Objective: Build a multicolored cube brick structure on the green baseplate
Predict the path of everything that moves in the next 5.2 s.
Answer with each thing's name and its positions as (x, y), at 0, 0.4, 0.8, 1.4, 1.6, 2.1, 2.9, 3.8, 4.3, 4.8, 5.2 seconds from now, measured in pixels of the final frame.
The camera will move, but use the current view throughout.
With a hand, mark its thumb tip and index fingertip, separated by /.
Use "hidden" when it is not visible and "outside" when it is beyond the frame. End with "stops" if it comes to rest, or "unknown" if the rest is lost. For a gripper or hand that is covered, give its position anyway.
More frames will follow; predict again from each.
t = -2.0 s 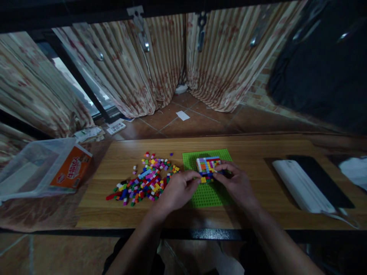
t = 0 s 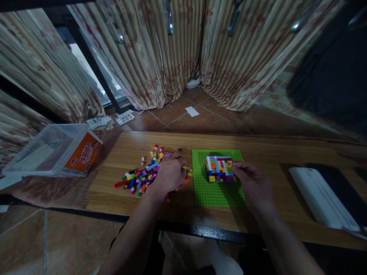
small purple brick: hidden hidden hidden (176, 159) (198, 168) (215, 178) (213, 171) hidden hidden hidden hidden
left hand: (182, 168)/(186, 170) (171, 168)/(175, 169) (166, 165)/(174, 164) (178, 162)/(181, 162) (199, 171)/(202, 170) (218, 183)/(221, 181) (206, 175)/(211, 171) (207, 178)/(212, 175) (162, 156)/(165, 151) (164, 158)/(167, 156) (175, 157)/(179, 154)
right hand: (233, 166)/(233, 166) (232, 166)/(233, 166) (232, 166)/(233, 166) (236, 164)/(237, 164) (234, 168)/(232, 165) (219, 181)/(213, 176) (217, 169)/(215, 169) (217, 167)/(215, 167) (218, 166)/(218, 166) (217, 169)/(217, 168) (220, 166)/(218, 164)

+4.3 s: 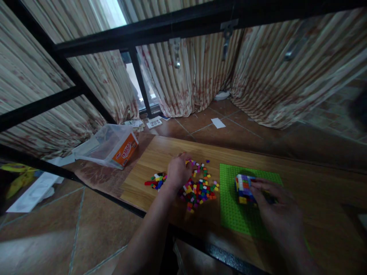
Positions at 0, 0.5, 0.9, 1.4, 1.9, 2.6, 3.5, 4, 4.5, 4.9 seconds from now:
small lavender brick: hidden hidden (201, 163) (239, 188) (243, 190) (247, 191) hidden hidden hidden hidden
left hand: (190, 163)/(192, 158) (191, 166)/(193, 164) (204, 167)/(208, 165) (241, 192)/(240, 189) (247, 189)/(243, 190) (201, 174)/(204, 180) (240, 199)/(247, 196) (241, 201)/(246, 196) (210, 176)/(215, 175) (194, 174)/(197, 173)
right hand: (252, 187)/(251, 187) (251, 189)/(250, 188) (256, 187)/(254, 184) (241, 190)/(238, 186) (242, 191)/(239, 188) (250, 195)/(246, 192) (253, 192)/(252, 190) (252, 189)/(249, 189) (256, 190)/(253, 189) (260, 186)/(258, 187)

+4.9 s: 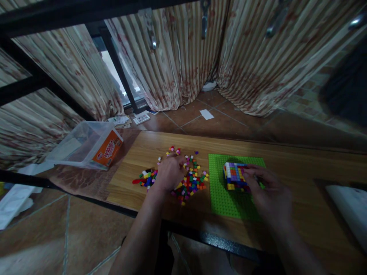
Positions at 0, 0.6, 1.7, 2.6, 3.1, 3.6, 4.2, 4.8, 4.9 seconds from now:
left hand: (183, 168)/(187, 167) (200, 172)/(203, 170) (233, 183)/(236, 184) (230, 183)/(237, 187) (220, 175)/(226, 174) (193, 170)/(197, 170) (187, 180)/(191, 180) (182, 172)/(187, 170) (183, 173)/(187, 172)
right hand: (246, 173)/(244, 174) (253, 172)/(251, 172) (252, 173)/(247, 173) (241, 178)/(239, 171) (245, 177)/(241, 173) stops

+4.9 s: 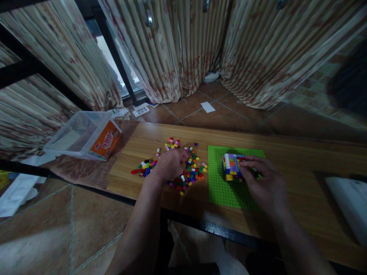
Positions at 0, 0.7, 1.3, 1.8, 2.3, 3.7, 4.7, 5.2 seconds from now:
left hand: (181, 164)/(186, 163) (187, 166)/(191, 161) (228, 172)/(231, 170) (228, 172)/(231, 169) (228, 172)/(231, 175) (224, 173)/(231, 157) (235, 168)/(234, 165) (234, 167)/(235, 163)
right hand: (242, 167)/(239, 166) (242, 166)/(239, 165) (245, 166)/(240, 165) (245, 165)/(240, 164) (237, 166)/(236, 165) (261, 158)/(257, 158) (242, 165)/(254, 155) (241, 165)/(250, 154)

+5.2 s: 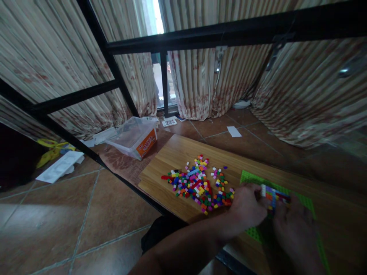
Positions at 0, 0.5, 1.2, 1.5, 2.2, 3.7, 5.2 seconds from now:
long light blue brick: (193, 172) (193, 172) (193, 172) (193, 172) (193, 172) (274, 204) (261, 201)
left hand: (269, 202)/(270, 199) (264, 198)/(263, 193) (194, 168)/(196, 162) (173, 178)/(176, 170) (185, 167)/(186, 166) (265, 203)/(258, 209) (253, 197)/(249, 204)

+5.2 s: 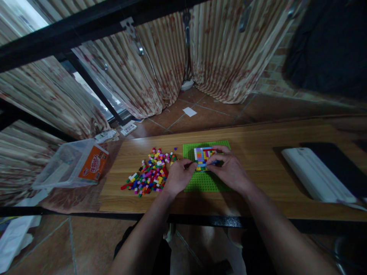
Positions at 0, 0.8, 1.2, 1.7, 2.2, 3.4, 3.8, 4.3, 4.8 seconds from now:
red brick separator tool: (124, 186) (124, 186) (124, 186) (124, 186) (124, 186) (173, 164) (222, 160) (213, 167) (214, 166)
left hand: (196, 164)/(197, 171) (196, 163)/(196, 170) (188, 157)/(187, 168) (130, 148)/(134, 151) (91, 159)/(97, 160) (125, 155)/(129, 157) (179, 161)/(183, 161) (199, 170)/(202, 162) (204, 171)/(204, 161)
right hand: (207, 165)/(207, 165) (210, 160)/(211, 158) (225, 148)/(224, 149) (186, 173)/(183, 174) (160, 195)/(157, 196) (168, 157)/(170, 153) (228, 158)/(230, 157) (219, 166)/(220, 165) (219, 165)/(220, 164)

